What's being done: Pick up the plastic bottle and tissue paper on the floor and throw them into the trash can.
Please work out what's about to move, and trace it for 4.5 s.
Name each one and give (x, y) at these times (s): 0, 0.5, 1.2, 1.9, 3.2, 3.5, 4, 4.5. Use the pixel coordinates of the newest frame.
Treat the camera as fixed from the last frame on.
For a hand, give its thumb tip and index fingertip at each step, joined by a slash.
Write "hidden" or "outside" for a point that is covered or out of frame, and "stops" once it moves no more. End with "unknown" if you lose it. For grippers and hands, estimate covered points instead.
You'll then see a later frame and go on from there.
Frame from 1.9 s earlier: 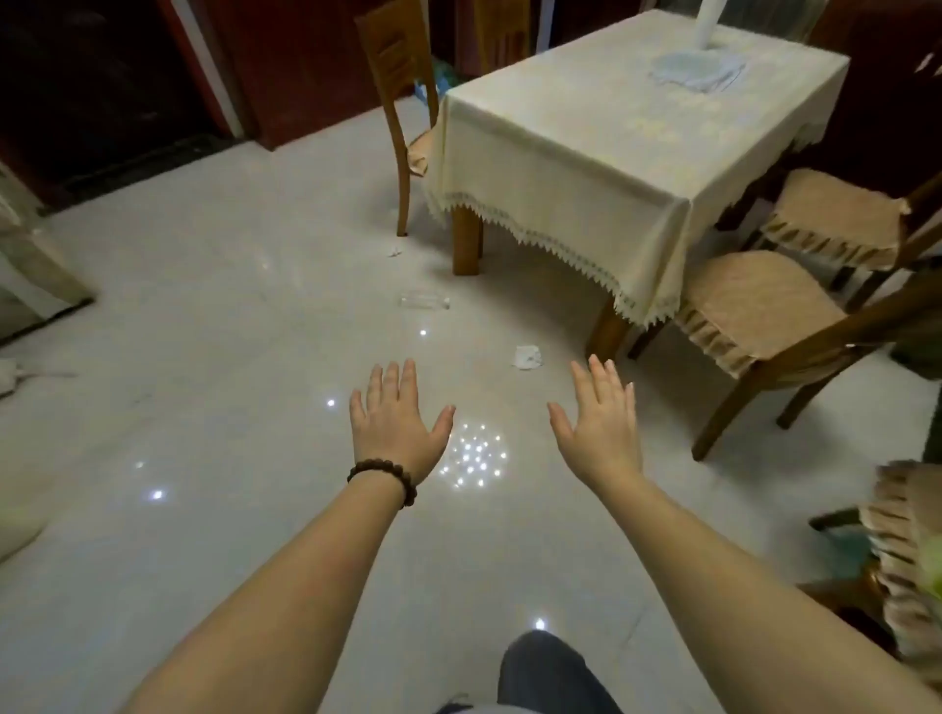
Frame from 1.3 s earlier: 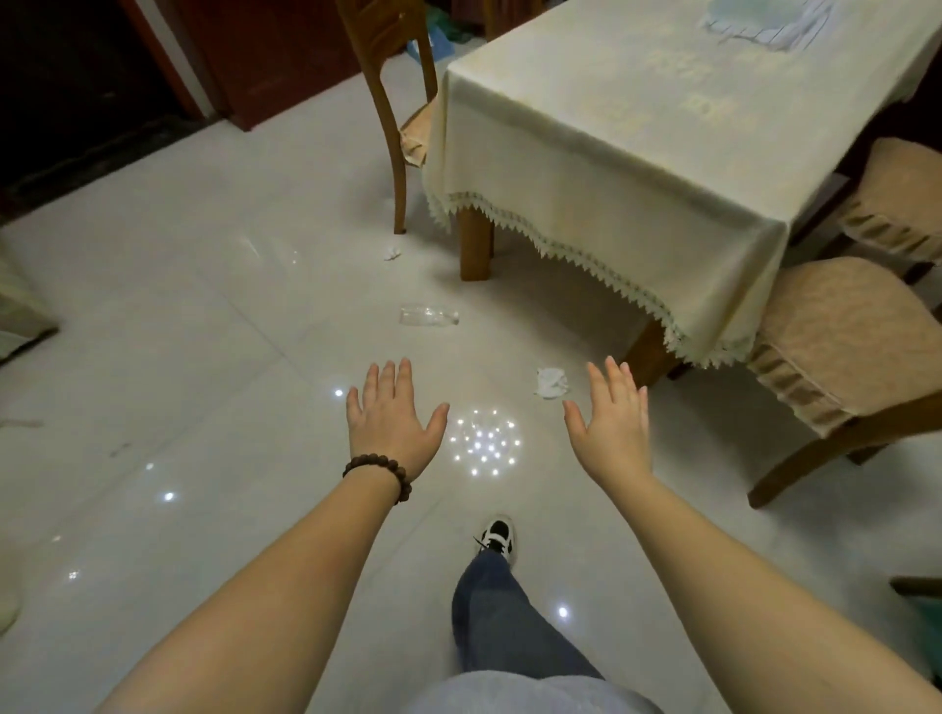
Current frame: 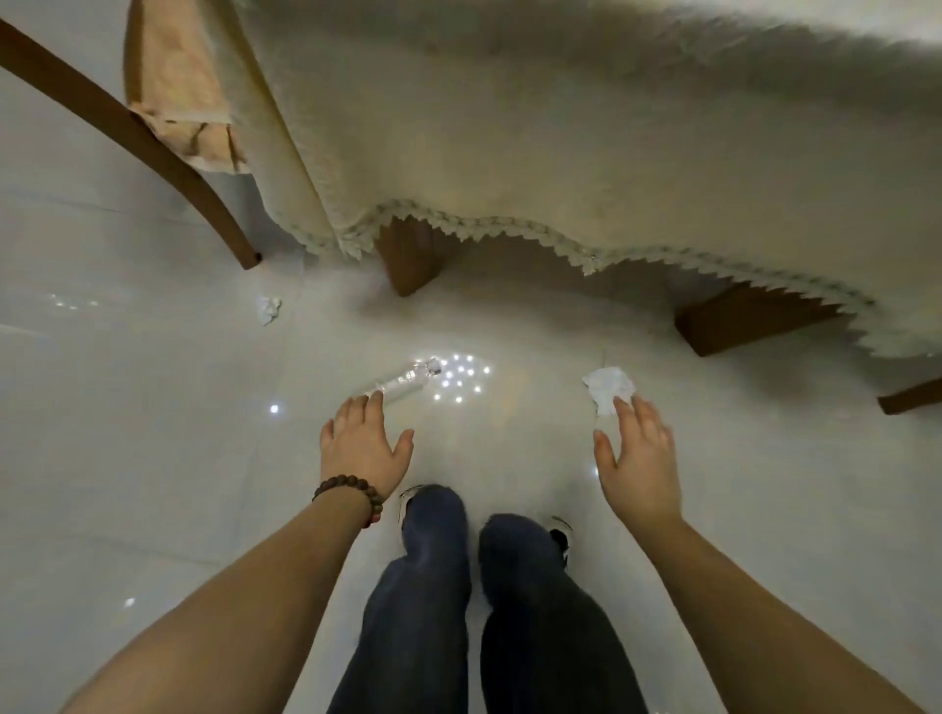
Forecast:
clear plastic bottle with white cap: (395, 384) (395, 384) (454, 358) (415, 350) outside outside outside outside
larger white tissue: (608, 389) (608, 389) (594, 385) (560, 348) outside outside outside outside
left hand: (408, 427)/(377, 391) (419, 395)/(398, 360) (465, 373)/(444, 350) (438, 357)/(396, 336) outside outside outside outside
right hand: (597, 431)/(620, 398) (580, 412)/(592, 393) (589, 393)/(603, 376) (557, 345)/(566, 348) outside outside outside outside

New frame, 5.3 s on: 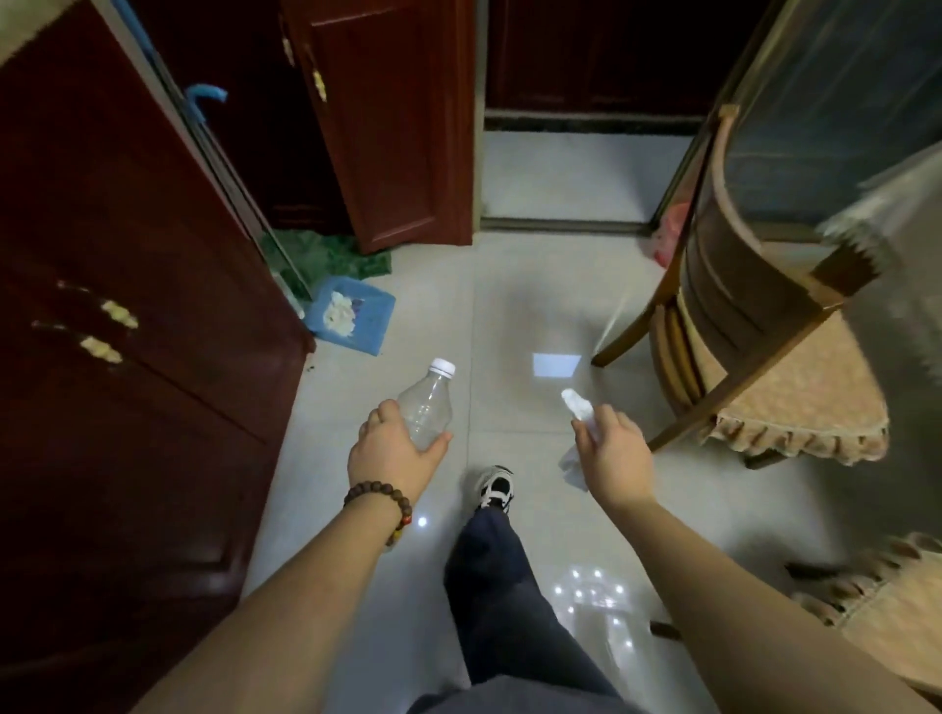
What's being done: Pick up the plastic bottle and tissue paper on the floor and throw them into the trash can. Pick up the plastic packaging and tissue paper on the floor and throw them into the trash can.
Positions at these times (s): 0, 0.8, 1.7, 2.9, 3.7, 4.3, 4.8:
clear plastic bottle with white cap: (422, 409) (546, 121) (693, 82) (713, 196) (714, 198) (714, 198) hidden
larger white tissue: (580, 417) (623, 146) (750, 103) (729, 201) (716, 191) (716, 191) hidden
left hand: (450, 428)/(400, 409) (562, 118)/(533, 109) (706, 67)/(688, 64) (713, 180)/(710, 180) (780, 111)/(787, 106) (816, 84)/(840, 91) (702, 117)/(721, 141)
right hand: (580, 421)/(592, 429) (622, 148)/(628, 158) (746, 105)/(747, 116) (727, 197)/(729, 204) (795, 132)/(816, 148) (808, 100)/(828, 119) (655, 126)/(641, 143)

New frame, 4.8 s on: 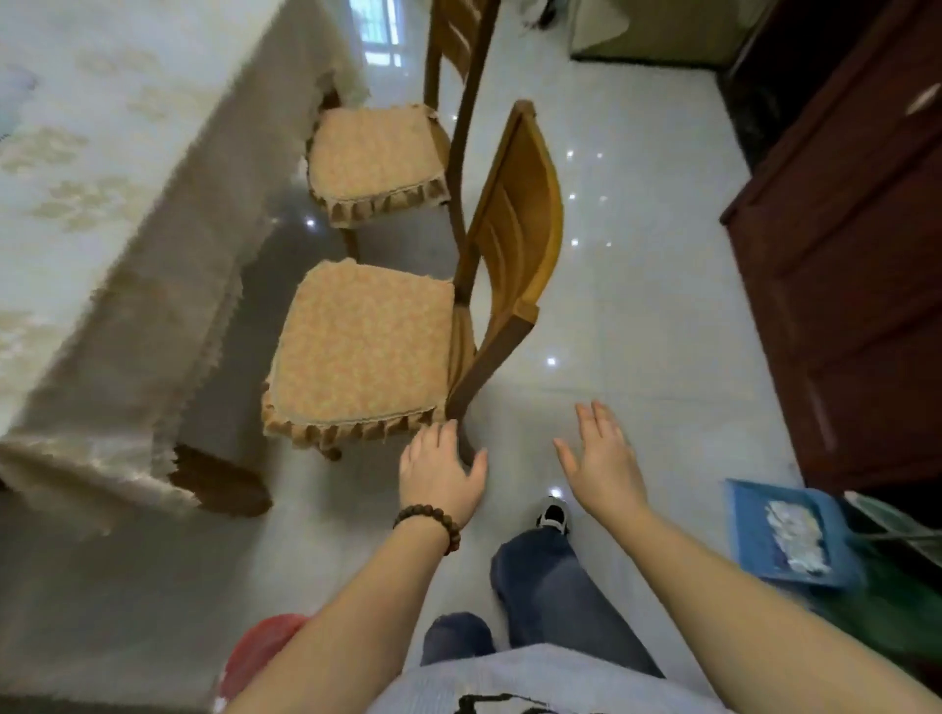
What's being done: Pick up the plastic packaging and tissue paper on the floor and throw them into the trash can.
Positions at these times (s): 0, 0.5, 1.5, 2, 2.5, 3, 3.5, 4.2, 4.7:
clear crinkled plastic packaging: hidden hidden hidden hidden (494, 222) (494, 222) (494, 222) (494, 222) (473, 194)
left hand: (482, 445)/(451, 415) (690, 320)/(661, 295) (632, 88)/(605, 88) (578, 34)/(555, 39) (562, 10)/(547, 24) (536, 44)/(531, 62) (514, 108)/(515, 124) (490, 220)/(486, 232) (476, 198)/(468, 202)
right hand: (560, 434)/(584, 400) (757, 351)/(780, 337) (689, 83)/(690, 79) (622, 19)/(618, 17) outside (510, 9)/(497, 15) (480, 70)/(468, 76) (439, 163)/(430, 166) (438, 179)/(426, 182)

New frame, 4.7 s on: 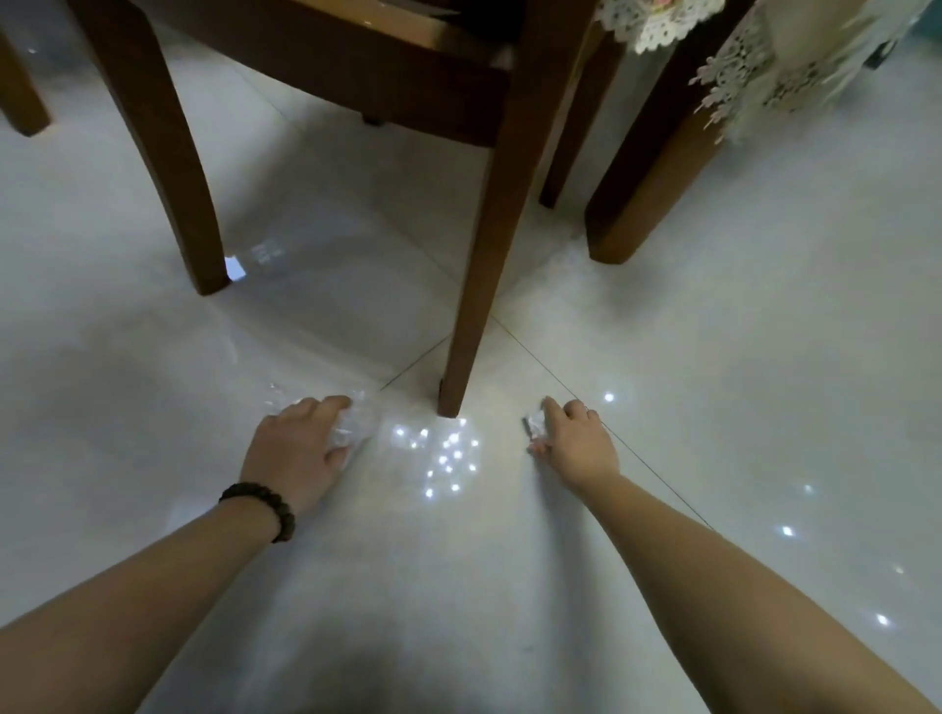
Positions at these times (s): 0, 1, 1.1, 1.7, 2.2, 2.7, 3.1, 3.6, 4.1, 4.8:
small crumpled white tissue: (537, 427) hidden hidden hidden hidden hidden hidden hidden outside outside
clear crinkled plastic packaging: (339, 417) hidden hidden hidden hidden hidden hidden hidden outside outside

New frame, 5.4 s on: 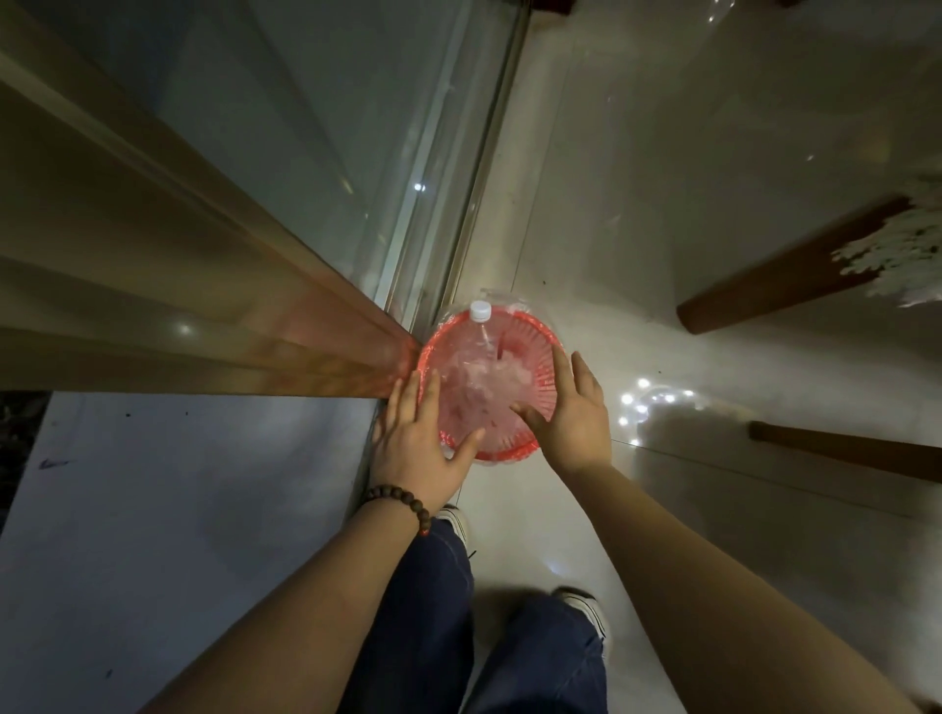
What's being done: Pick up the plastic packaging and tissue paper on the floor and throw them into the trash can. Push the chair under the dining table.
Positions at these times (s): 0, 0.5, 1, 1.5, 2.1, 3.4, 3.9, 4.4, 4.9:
left hand: (480, 425)/(430, 363) (709, 552)/(529, 291) unknown
right hand: (514, 399)/(562, 344) outside unknown

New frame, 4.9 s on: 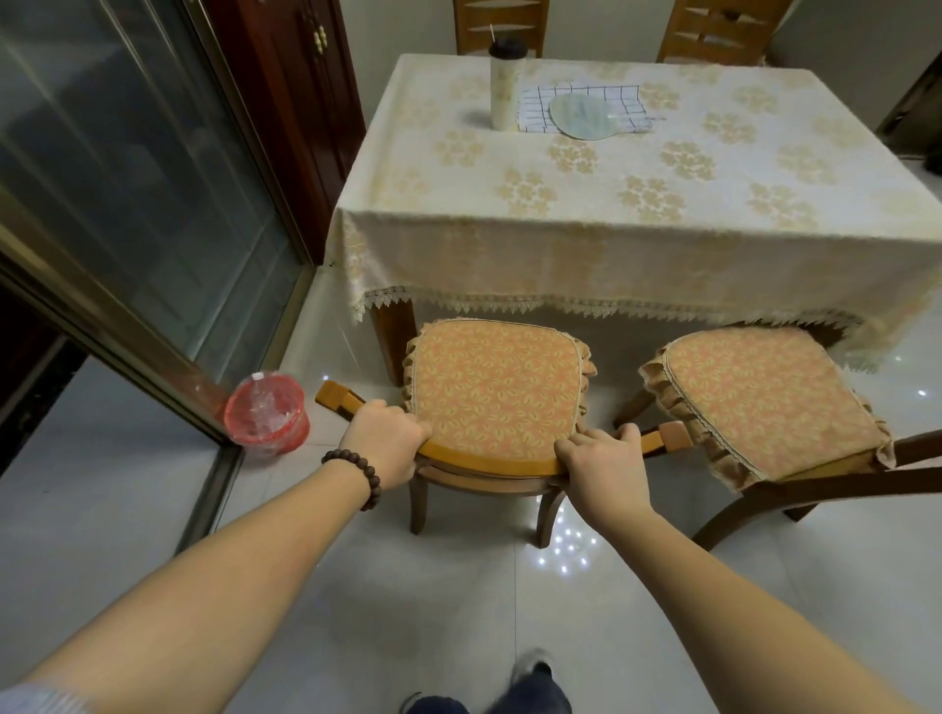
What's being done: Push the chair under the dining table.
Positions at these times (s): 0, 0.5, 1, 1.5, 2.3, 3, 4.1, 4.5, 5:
wooden chair with orange cushion: (495, 431) (505, 391) (495, 366) (490, 331) (488, 309) stops
left hand: (428, 441)/(424, 433) (455, 372)/(458, 365) (452, 315)/(450, 311) (431, 248)/(435, 246) (438, 217)/(439, 209) (524, 204)/(514, 170) outside outside outside
right hand: (588, 484)/(576, 478) (598, 397)/(591, 387) (581, 335)/(572, 327) (543, 271)/(537, 263) (536, 234)/(531, 226) (560, 225)/(586, 191) outside outside outside

